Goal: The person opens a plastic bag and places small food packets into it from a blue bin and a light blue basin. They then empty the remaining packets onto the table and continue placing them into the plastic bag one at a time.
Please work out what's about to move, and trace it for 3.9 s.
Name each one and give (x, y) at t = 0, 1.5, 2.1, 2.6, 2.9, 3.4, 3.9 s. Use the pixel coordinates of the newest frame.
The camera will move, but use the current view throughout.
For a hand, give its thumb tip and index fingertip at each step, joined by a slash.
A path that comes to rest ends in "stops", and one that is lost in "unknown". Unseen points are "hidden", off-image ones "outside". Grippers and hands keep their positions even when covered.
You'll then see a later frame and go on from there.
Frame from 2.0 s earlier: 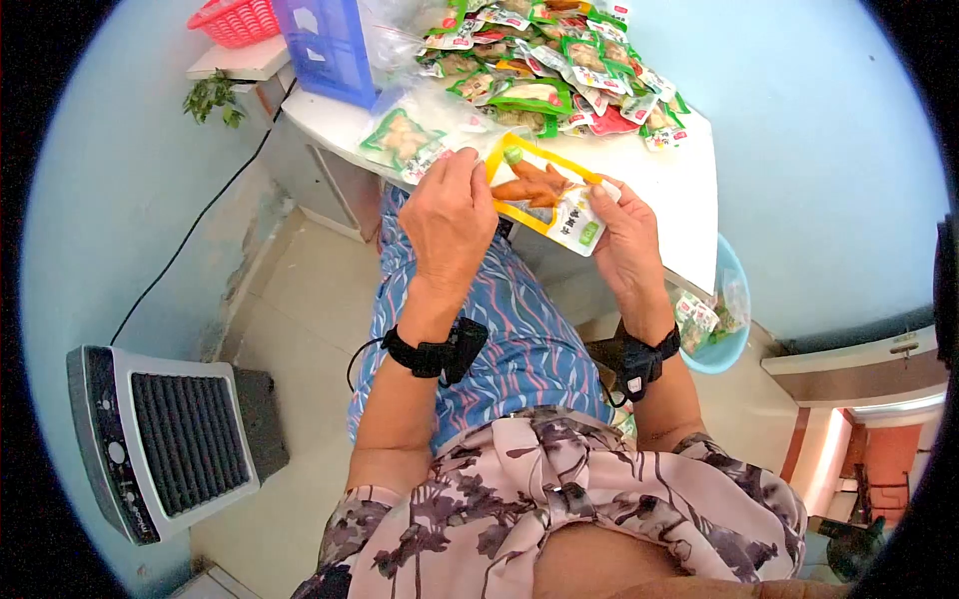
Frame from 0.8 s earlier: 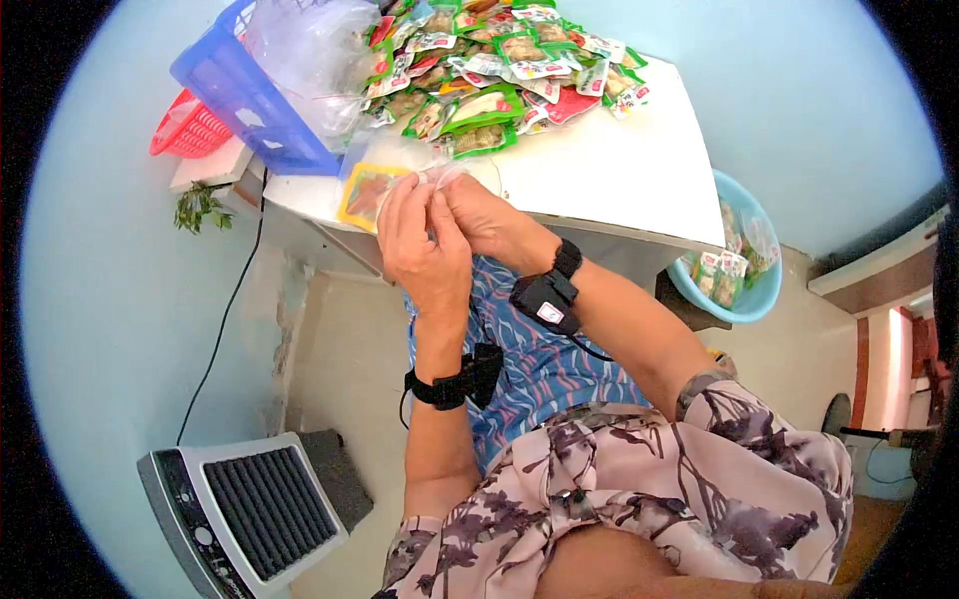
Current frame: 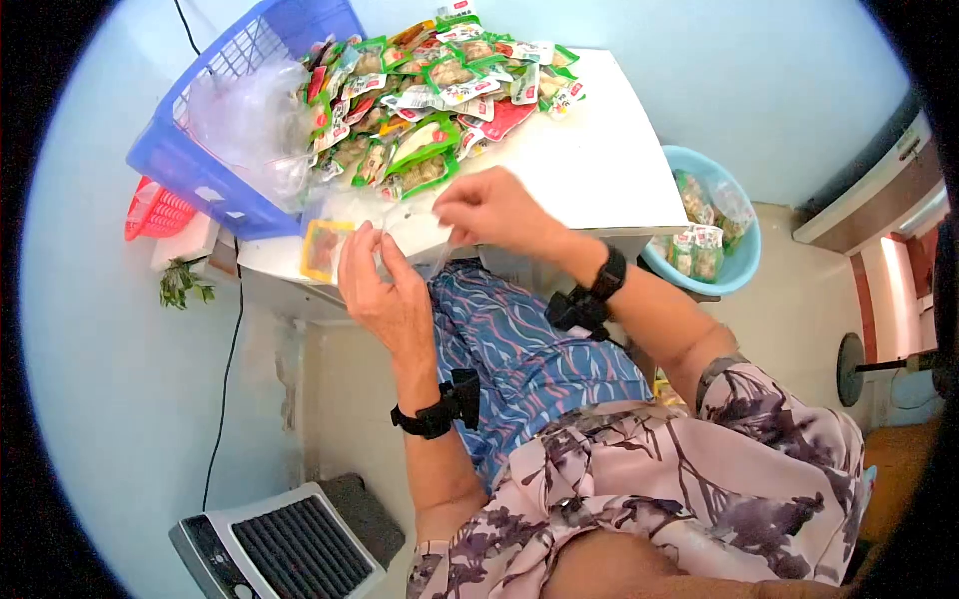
clear zip plastic bag: (378, 234) (367, 237) (370, 231) (369, 232) (366, 231) (359, 237) (347, 238)
green snack packet with pale chunks: (559, 94) (559, 93) (535, 140) (536, 139) (533, 130) (525, 178) (443, 253)
left hand: (386, 241)/(377, 233) (393, 249)/(376, 235) (396, 247)/(380, 231) (397, 249)/(381, 235) (404, 251)/(387, 235) (398, 253)/(383, 241) (394, 246)/(386, 238)
right hand: (440, 211)/(438, 216) (572, 96)/(579, 78) (574, 121)/(564, 106) (533, 146)/(573, 136) (533, 144)/(561, 131) (541, 177)/(537, 163) (463, 245)/(443, 232)

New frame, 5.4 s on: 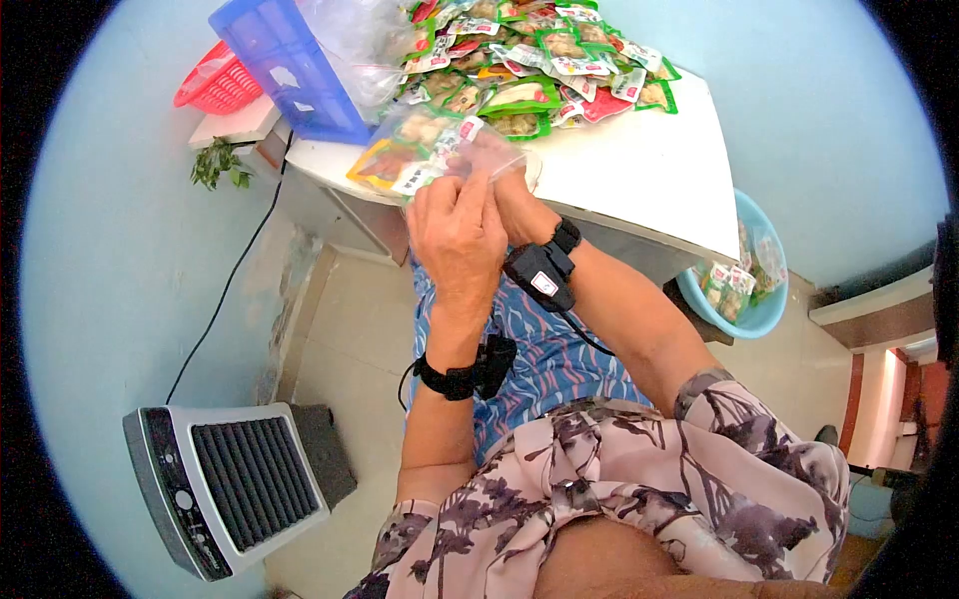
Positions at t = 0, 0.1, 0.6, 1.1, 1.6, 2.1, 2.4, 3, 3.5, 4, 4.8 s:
clear zip plastic bag: (444, 150) (442, 150) (443, 159) (439, 156) (438, 156) (438, 155) (444, 155) (437, 159) (431, 160) (420, 162) (408, 174)
yellow snack packet: (397, 166) (396, 167) (394, 171) (389, 171) (389, 170) (389, 170) (393, 169) (388, 173) (387, 176) (378, 178) (366, 186)
green snack packet with pale chunks: (435, 133) (433, 132) (429, 137) (429, 133) (426, 133) (430, 135) (434, 136) (430, 137) (426, 138) (417, 143) (404, 153)
bright green packet with white food: (520, 97) (520, 97) (520, 97) (511, 98) (513, 101) (627, 84) (612, 180) (615, 173) (642, 165) (653, 193) (659, 194)
left hand: (487, 188)/(483, 174) (488, 189)/(484, 174) (486, 197)/(478, 178) (480, 201)/(471, 178) (479, 197)/(472, 177) (478, 195)/(472, 178) (484, 197)/(477, 178) (482, 206)/(471, 182) (474, 206)/(472, 188) (478, 198)/(473, 180) (471, 202)/(418, 185)
right hand: (462, 138)/(457, 143) (461, 144)/(456, 146) (564, 138)/(548, 134) (538, 112)/(537, 102) (535, 104)/(537, 102) (647, 116)/(651, 121) (618, 152)/(621, 140) (623, 170)/(630, 137) (669, 161)/(661, 149) (684, 188)/(671, 176) (690, 191)/(682, 185)

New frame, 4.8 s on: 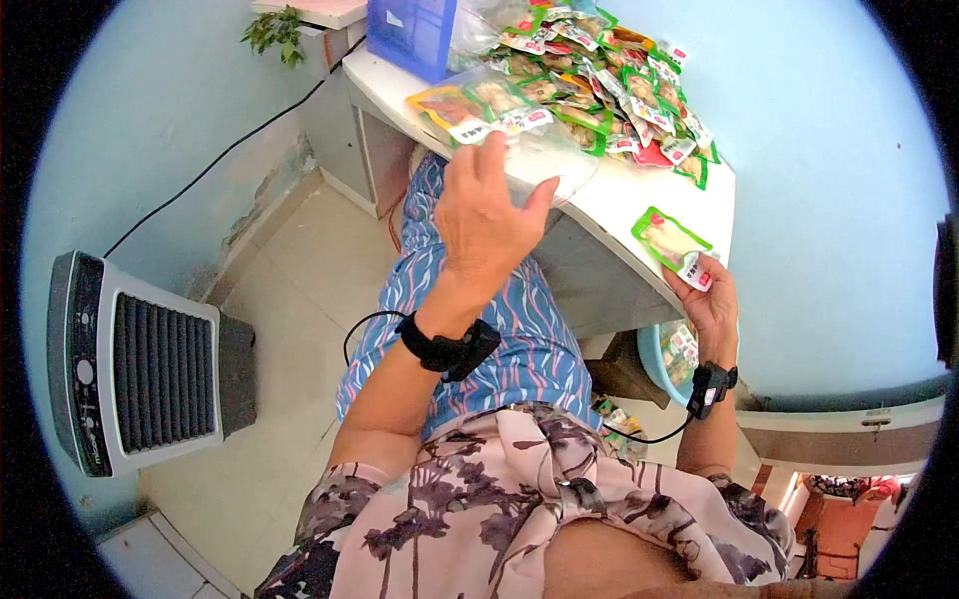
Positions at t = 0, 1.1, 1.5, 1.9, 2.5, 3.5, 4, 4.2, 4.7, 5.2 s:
clear zip plastic bag: (498, 123) (499, 119) (505, 121) (516, 122) (524, 120) (533, 118) (535, 121) (540, 122) (525, 142) (535, 137)
yellow snack packet: (451, 112) (449, 109) (458, 108) (468, 109) (480, 107) hidden hidden hidden hidden hidden
green snack packet with pale chunks: (506, 102) (503, 102) (514, 102) (523, 103) (532, 102) hidden hidden hidden hidden hidden
bright green packet with white food: (673, 247) (668, 244) (656, 246) (614, 237) (571, 189) (495, 115) (496, 109) (497, 107) (497, 111) (504, 107)
left hand: (539, 176)/(503, 137) (529, 161)/(500, 128) (551, 184)/(529, 151) (541, 188)/(541, 171) (551, 176)/(552, 166) (547, 176)/(547, 164) (549, 180)/(550, 168) (552, 184)/(556, 169) (499, 237)/(513, 191) (519, 211)/(541, 178)
right hand: (700, 255)/(693, 248) (690, 256)/(684, 246) (681, 263)/(678, 245) (642, 258)/(638, 231) (595, 217)/(590, 183) (518, 140)/(512, 136) (507, 134)/(508, 139) (519, 130)/(510, 140) (609, 179)/(622, 172) (603, 165)/(599, 151)

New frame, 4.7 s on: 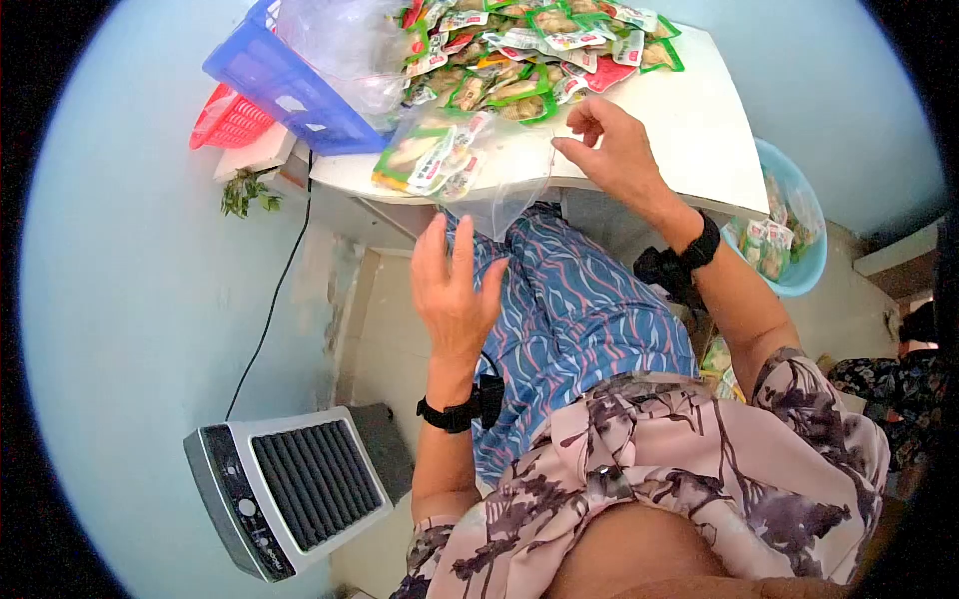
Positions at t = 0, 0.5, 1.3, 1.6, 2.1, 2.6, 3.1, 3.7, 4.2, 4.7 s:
clear zip plastic bag: (462, 165) (467, 154) (569, 288) (609, 300) (631, 302) (644, 301) (628, 358) (567, 330) (486, 291) (494, 246)
left hand: (491, 259)/(468, 220) (494, 226)/(487, 191) (398, 279)/(435, 290) (468, 319)/(474, 318) (582, 292)/(570, 274) (590, 306)/(588, 307) (582, 342)/(576, 343) (483, 355)/(472, 350) (402, 340)/(387, 349) (399, 250)/(388, 279)
right hand: (557, 142)/(568, 124) (550, 128)/(540, 116) (621, 205)/(620, 200) (652, 245)/(652, 242) (664, 268)/(661, 261) (687, 280)/(685, 273) (637, 336)/(628, 316) (615, 302)/(617, 290) (509, 228)/(515, 221) (504, 150)/(507, 166)

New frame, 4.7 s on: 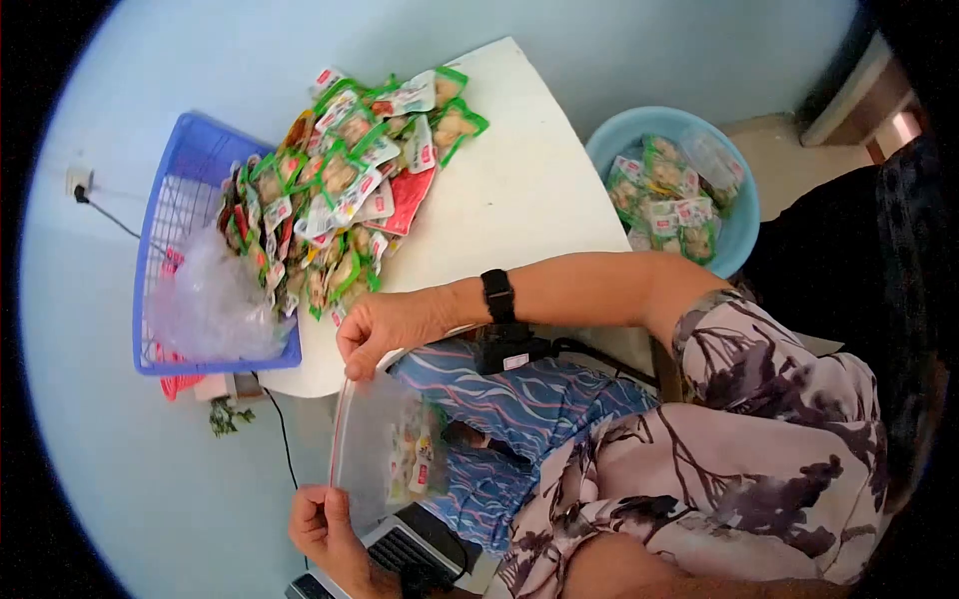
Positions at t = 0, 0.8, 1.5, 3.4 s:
clear zip plastic bag: (387, 446) (401, 472) (414, 419) (703, 171)
left hand: (334, 487)/(341, 502) (307, 527)/(321, 521) (341, 452)/(357, 460) (442, 424)/(457, 428)
right hand: (349, 378)/(362, 378) (407, 414)/(347, 411) (440, 396)/(456, 421) (720, 194)/(725, 192)

